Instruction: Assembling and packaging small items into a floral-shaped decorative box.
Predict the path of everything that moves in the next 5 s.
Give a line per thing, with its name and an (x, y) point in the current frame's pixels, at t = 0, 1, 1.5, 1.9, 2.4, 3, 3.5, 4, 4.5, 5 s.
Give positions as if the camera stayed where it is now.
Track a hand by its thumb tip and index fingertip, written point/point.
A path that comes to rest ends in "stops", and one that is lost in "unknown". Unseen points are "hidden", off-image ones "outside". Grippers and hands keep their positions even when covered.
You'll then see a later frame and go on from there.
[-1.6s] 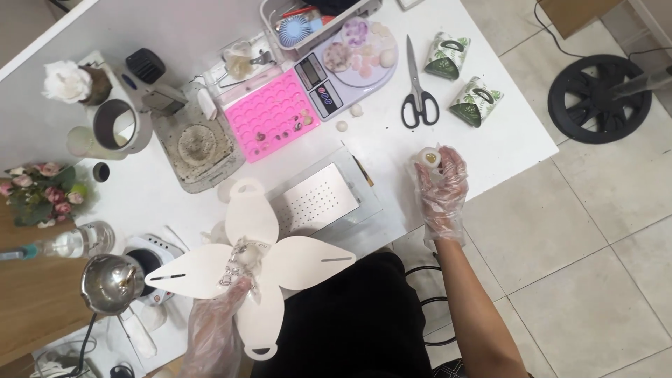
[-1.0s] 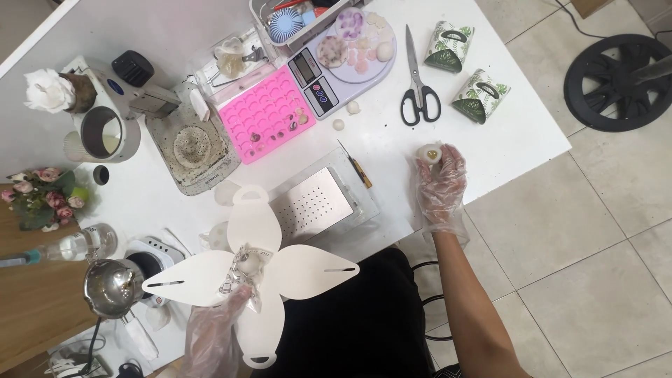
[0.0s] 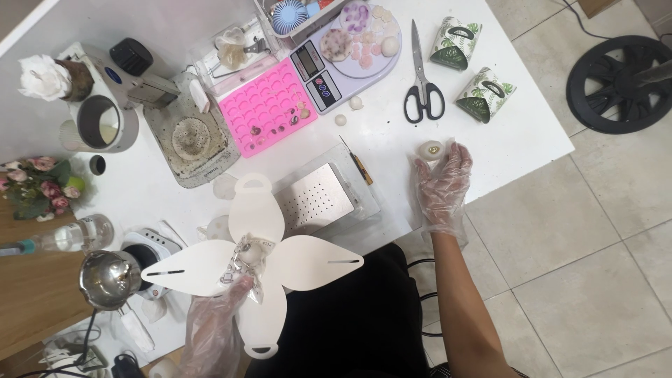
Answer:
white petal-shaped folding box: (245, 263) (214, 243) (215, 249) stops
small clear packet with printed label: (248, 249) (260, 206) (254, 185) (258, 181) (270, 195) (272, 203) (273, 190) (283, 199) (267, 195) (263, 193)
right hand: (418, 162)/(454, 145) (269, 209)/(276, 194) (280, 198)/(291, 177) (271, 199)/(277, 197) (292, 203)/(301, 193) (280, 214)/(288, 214) (293, 208)/(304, 205) (300, 214)/(308, 195) (278, 185)/(275, 182) (278, 186)/(275, 183)

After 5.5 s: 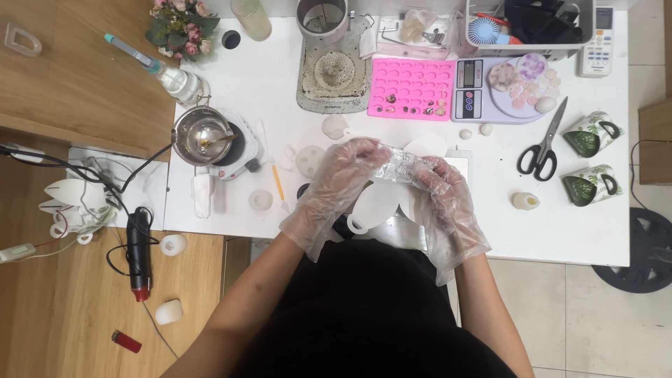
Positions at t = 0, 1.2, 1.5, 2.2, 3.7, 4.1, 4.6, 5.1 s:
white petal-shaped folding box: (391, 191) (391, 191) (391, 191) (391, 191) (391, 191) (420, 178) (440, 176) (410, 171)
small clear packet with printed label: (399, 166) (398, 164) (399, 147) (408, 157) (421, 161) (409, 175) hidden hidden
left hand: (387, 152)/(383, 155) (386, 147)/(389, 143) (396, 147)/(391, 143) (408, 184)/(396, 139) (367, 153)/(345, 148) (387, 160)/(378, 160) (409, 167)/(398, 165) (402, 171)/(392, 149)
right hand: (421, 170)/(417, 163) (415, 178)/(409, 165) (411, 177)/(412, 167) (422, 167)/(432, 154) (426, 163)/(427, 164) (408, 176)/(419, 184) (401, 172)/(423, 173) (396, 176)/(419, 168)

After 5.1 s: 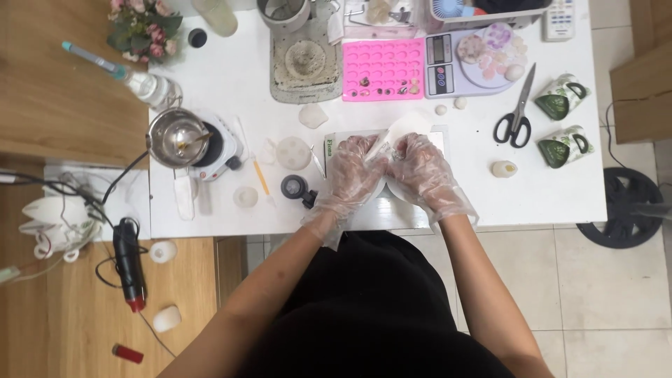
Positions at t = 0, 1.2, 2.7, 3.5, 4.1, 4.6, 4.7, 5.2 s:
white petal-shaped folding box: (391, 158) (389, 159) (370, 166) (379, 159) (376, 159) (378, 159) (378, 160) (373, 155)
left hand: (387, 160)/(375, 138) (383, 157)/(380, 137) (368, 153)/(369, 137) (371, 136)/(376, 115) (371, 139)/(377, 113) (364, 131)/(370, 118) (368, 137)/(378, 122) (366, 133)/(372, 110)
right hand: (382, 166)/(404, 156) (428, 141)/(460, 131) (392, 155)/(389, 146) (398, 142)/(395, 119) (389, 144)/(382, 133) (393, 130)/(394, 118) (400, 124)/(398, 115) (385, 135)/(384, 134)

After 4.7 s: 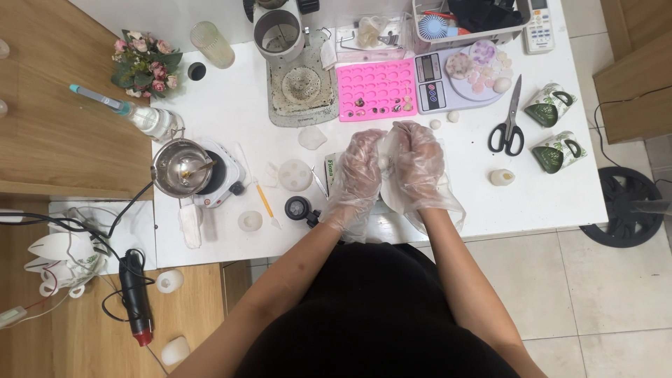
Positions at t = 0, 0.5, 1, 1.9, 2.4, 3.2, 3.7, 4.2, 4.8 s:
white petal-shaped folding box: (387, 168) (384, 163) (382, 169) (386, 163) (389, 163) (391, 168) (394, 168) (391, 159) (394, 154)
left hand: (372, 148)/(381, 133) (369, 144)/(374, 122) (369, 148)/(374, 121) (377, 138)/(371, 117) (374, 139)/(374, 116) (371, 140)/(374, 112) (370, 136)/(371, 111) (377, 140)/(387, 112) (374, 120)/(381, 94)
right hand: (402, 134)/(399, 126) (389, 145)/(388, 144) (386, 146)/(386, 143) (390, 141)/(391, 139) (407, 154)/(404, 125) (409, 151)/(406, 126) (425, 148)/(418, 135) (404, 140)/(398, 129) (406, 117)/(400, 107)

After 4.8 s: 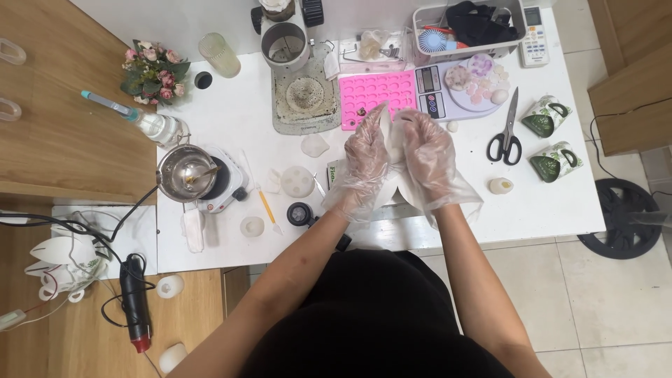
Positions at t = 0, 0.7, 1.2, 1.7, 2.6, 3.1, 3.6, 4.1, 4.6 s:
white petal-shaped folding box: (396, 163) (397, 168) (393, 172) (389, 167) (390, 176) (392, 176) (412, 181) (415, 184) (414, 178)
small clear packet with printed label: hidden (395, 165) (390, 169) (388, 166) (390, 169) (391, 170) (403, 171) (411, 179) (410, 173)
left hand: (377, 130)/(384, 105) (377, 129)/(381, 103) (373, 134)/(371, 112) (363, 138)/(360, 121) (373, 150)/(379, 123) (381, 147)/(382, 128) (386, 154)/(395, 142) (402, 163)/(415, 147) (403, 159)/(411, 146)
right hand: (408, 127)/(402, 118) (413, 141)/(407, 123) (400, 147)/(409, 131) (414, 148)/(409, 146) (386, 148)/(403, 150) (394, 145)/(400, 138) (491, 163)/(499, 161) (435, 166)/(439, 141) (440, 152)/(437, 157)

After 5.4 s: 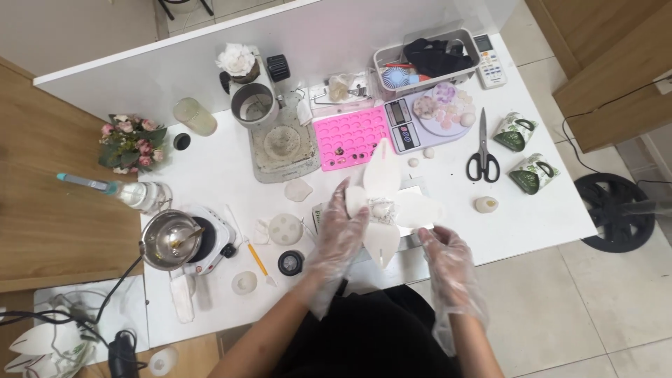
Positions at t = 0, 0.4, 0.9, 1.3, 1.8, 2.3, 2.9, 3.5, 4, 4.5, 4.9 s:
white petal-shaped folding box: (383, 210) (384, 208) (384, 207) (385, 204) (383, 209) (384, 210) (382, 214) (388, 223) (375, 221) (386, 229) (395, 220)
left hand: (362, 205)/(349, 177) (373, 173)/(363, 159) (377, 170)/(375, 171) (371, 178)/(377, 162) (368, 177)/(373, 147) (366, 188)/(373, 147) (368, 197)/(380, 160) (379, 189)/(382, 183) (379, 184)/(378, 181) (387, 201)/(387, 188) (387, 207)/(388, 192)
right hand: (422, 227)/(434, 230) (419, 207)/(433, 204) (408, 189)/(403, 177) (412, 174)/(414, 183) (392, 168)/(398, 179) (399, 182)/(402, 177) (397, 177)/(400, 181) (394, 187)/(397, 190) (393, 183)/(395, 180) (393, 190)/(395, 193) (402, 188)/(400, 196)

